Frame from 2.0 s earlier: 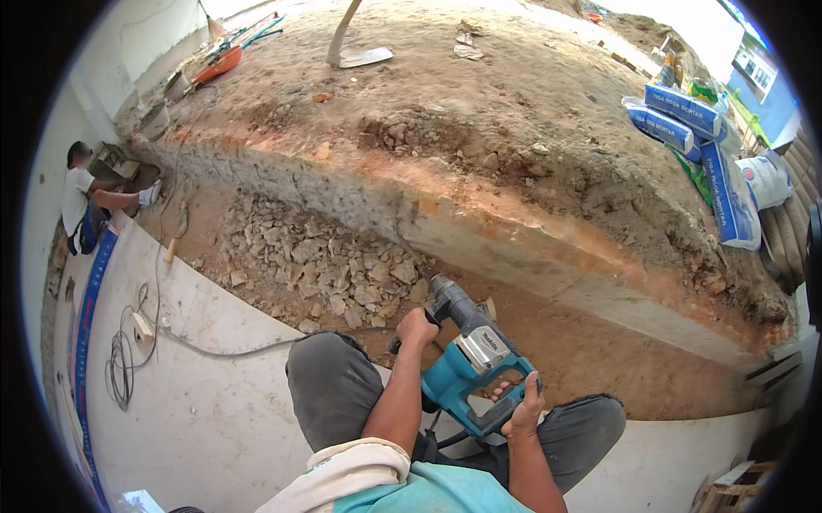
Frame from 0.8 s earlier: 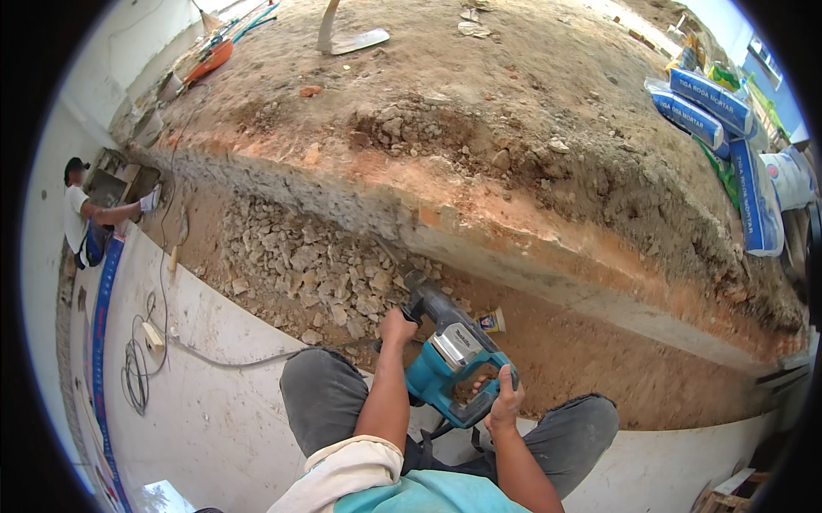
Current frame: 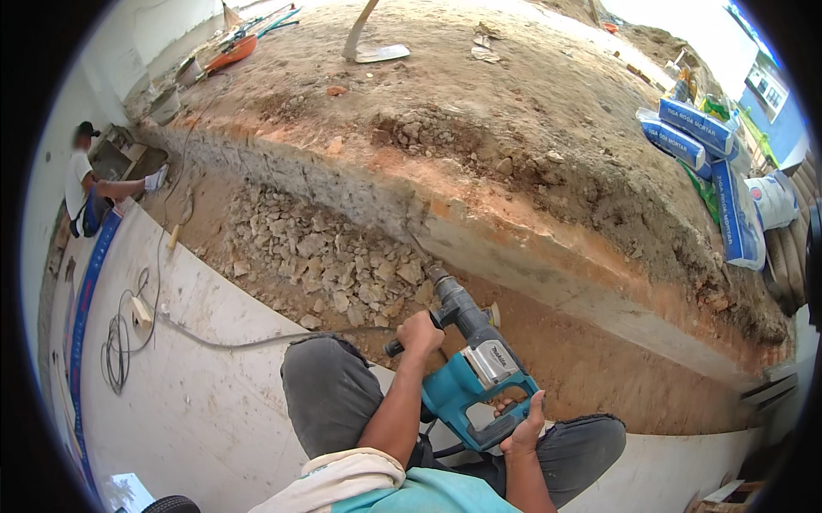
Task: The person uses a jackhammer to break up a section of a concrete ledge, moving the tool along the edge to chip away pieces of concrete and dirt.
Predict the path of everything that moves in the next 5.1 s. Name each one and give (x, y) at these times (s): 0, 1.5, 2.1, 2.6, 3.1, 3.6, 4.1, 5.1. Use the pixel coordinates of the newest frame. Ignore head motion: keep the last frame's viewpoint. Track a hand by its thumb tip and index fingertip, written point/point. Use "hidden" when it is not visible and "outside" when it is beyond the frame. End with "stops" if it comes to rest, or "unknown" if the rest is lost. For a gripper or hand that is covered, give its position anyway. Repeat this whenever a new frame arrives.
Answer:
teal Makita jackhammer: (482, 369) (493, 316) (408, 213) (400, 201) (392, 223) (380, 214) (413, 244) (447, 287)
left hand: (433, 332)/(429, 325) (473, 284)/(467, 278) (441, 212)/(442, 203) (431, 201)/(437, 197) (434, 209)/(437, 201) (435, 204)/(438, 198) (445, 229)/(444, 223) (471, 269)/(482, 260)
right hand: (546, 390)/(519, 392) (532, 345)/(545, 335) (286, 183)/(346, 167) (267, 186)/(321, 161) (252, 231)/(302, 196) (250, 228)/(287, 198) (329, 254)/(358, 230) (364, 336)/(391, 304)

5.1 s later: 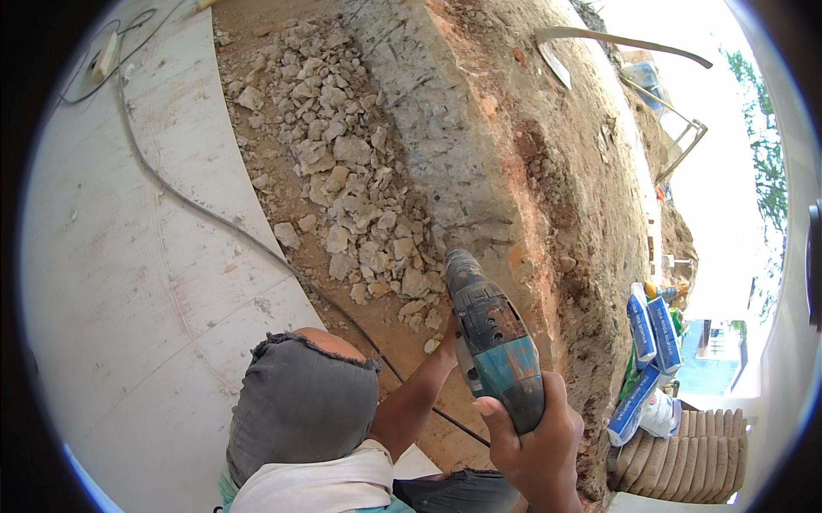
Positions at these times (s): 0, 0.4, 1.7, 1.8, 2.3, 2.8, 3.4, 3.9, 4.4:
teal Makita jackhammer: (495, 344) (513, 329) (536, 317) (514, 327) (517, 405) (540, 377) (537, 358) (547, 365) (551, 371)
left hand: (482, 314)/(494, 313) (494, 306)/(501, 301) (487, 285)/(486, 296) (478, 295)/(478, 301) (464, 364)/(461, 371) (487, 367)/(478, 375) (482, 353)/(473, 354) (487, 359)/(480, 361) (492, 365)/(486, 367)
right hand: (487, 404)/(530, 388) (520, 370)/(561, 348) (593, 305)/(587, 310) (569, 342)/(566, 342) (608, 424)/(584, 421) (641, 371)/(611, 368) (636, 360)/(619, 346) (632, 368)/(617, 357) (631, 369)/(614, 358)

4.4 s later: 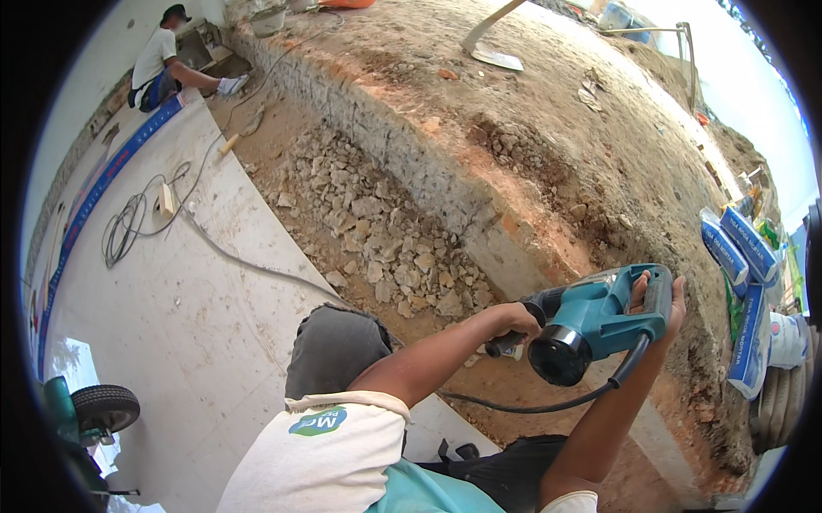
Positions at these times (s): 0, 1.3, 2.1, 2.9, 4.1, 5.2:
teal Makita jackhammer: (591, 317) (577, 311) (572, 309) (574, 310) (561, 347) (535, 128)
left hand: (534, 335)/(528, 338) (529, 332)/(515, 335) (521, 330)/(513, 335) (520, 332)/(510, 335) (525, 358)/(519, 363) (540, 175)/(540, 183)
right hand: (680, 275)/(655, 272) (674, 258)/(643, 257) (672, 256)/(640, 256) (673, 262)/(644, 260) (639, 311)/(615, 313) outside/(544, 9)

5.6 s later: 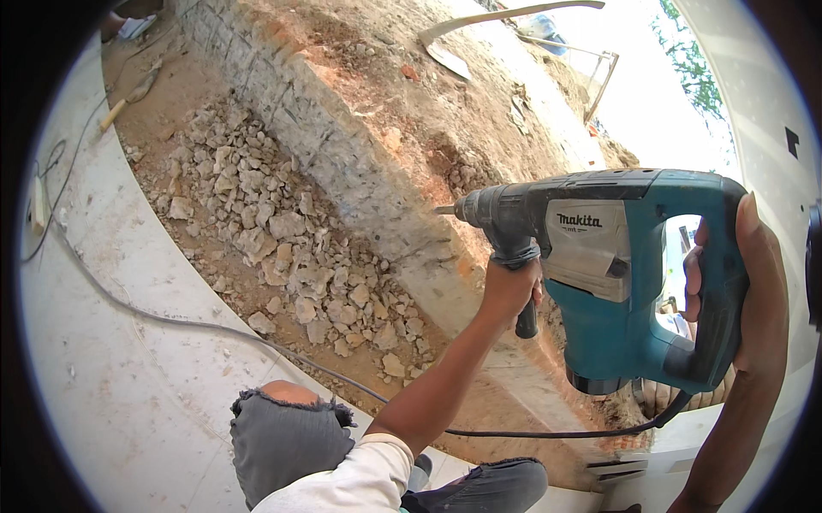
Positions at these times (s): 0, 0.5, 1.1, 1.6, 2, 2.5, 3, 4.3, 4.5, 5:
teal Makita jackhammer: (601, 259) (613, 233) (592, 225) (597, 226) (518, 230) (456, 357) (522, 381) (454, 368) (470, 385) (455, 390)
left hand: (542, 258)/(539, 260) (542, 248)/(539, 253) (536, 244)/(533, 248) (541, 245)/(538, 248) (474, 247)/(470, 253) (417, 329)/(415, 328) (479, 326)/(476, 326) (416, 336)/(409, 330) (434, 344)/(421, 336) (429, 340)/(413, 331)
right hand: (747, 183)/(701, 235) (728, 149)/(701, 199) (708, 149)/(685, 187) (704, 161)/(684, 194) (587, 169)/(577, 194) (527, 377)/(513, 376) (611, 439)/(592, 408) (535, 403)/(507, 394) (545, 426)/(511, 415) (522, 436)/(490, 426)

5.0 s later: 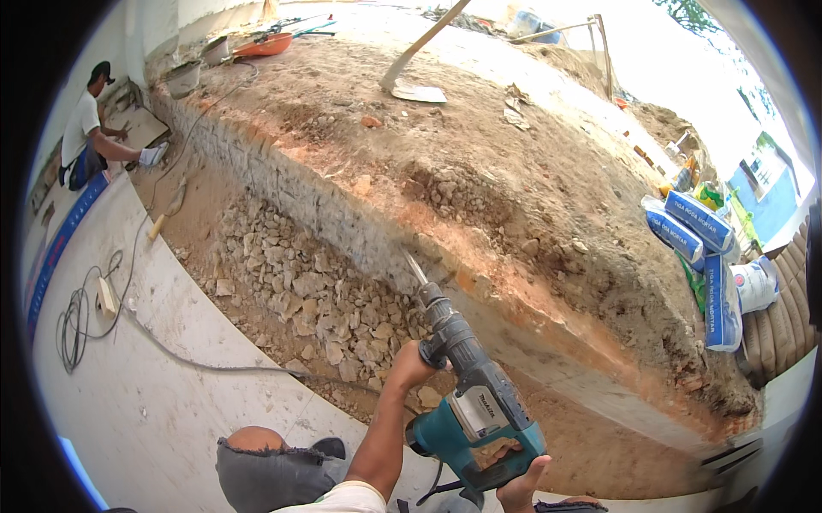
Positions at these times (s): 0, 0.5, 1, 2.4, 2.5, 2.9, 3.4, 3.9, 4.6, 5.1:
teal Makita jackhammer: (475, 410) (478, 399) (483, 393) (502, 367) (495, 367) (464, 382) (484, 402) (475, 388) (481, 405) (497, 422)
left hand: (449, 363)/(435, 356) (445, 358)/(437, 351) (452, 356)/(445, 346) (461, 340)/(448, 337) (454, 342)/(441, 338) (426, 351)/(417, 343) (437, 363)/(427, 359) (422, 353)/(411, 350) (442, 377)/(429, 370) (464, 390)/(452, 381)
right hand: (551, 457)/(518, 447) (554, 443)/(522, 434) (561, 431)/(532, 421) (590, 377)/(560, 383) (584, 382)/(553, 387) (545, 399)/(519, 401) (567, 423)/(533, 422) (553, 411)/(512, 411) (558, 412)/(537, 417) (567, 444)/(550, 440)

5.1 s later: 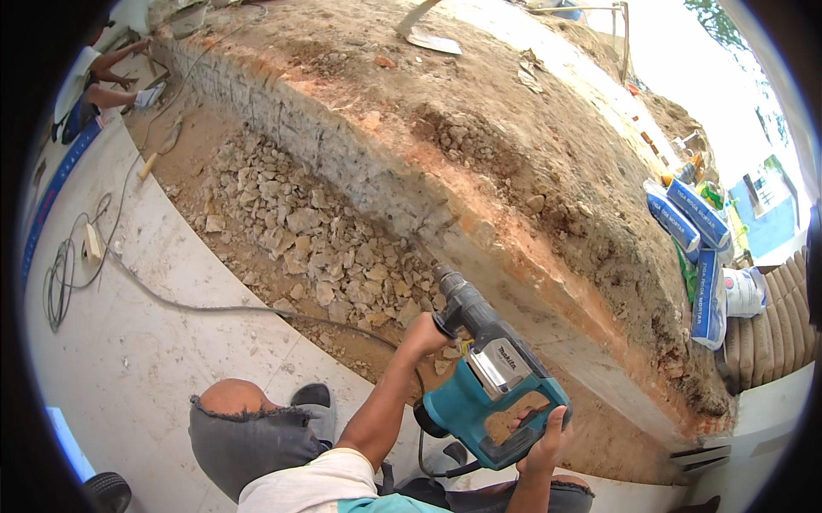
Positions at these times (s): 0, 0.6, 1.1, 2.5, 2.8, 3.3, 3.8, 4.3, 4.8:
teal Makita jackhammer: (491, 378) (438, 374) (452, 350) (554, 347) (565, 310) (540, 274) (536, 260) (541, 259) (544, 261)
left hand: (456, 342)/(445, 332) (432, 339)/(431, 325) (426, 323)/(421, 315) (512, 362)/(505, 364) (525, 361)/(504, 360) (473, 470)/(519, 474) (378, 462)/(436, 480) (382, 463)/(436, 484) (384, 467)/(438, 491)
right hand: (564, 406)/(545, 402) (452, 440)/(465, 420) (509, 371)/(499, 371) (619, 304)/(611, 316) (615, 242)/(612, 263) (585, 193)/(585, 210) (571, 176)/(571, 195) (573, 178)/(574, 195) (579, 181)/(579, 197)

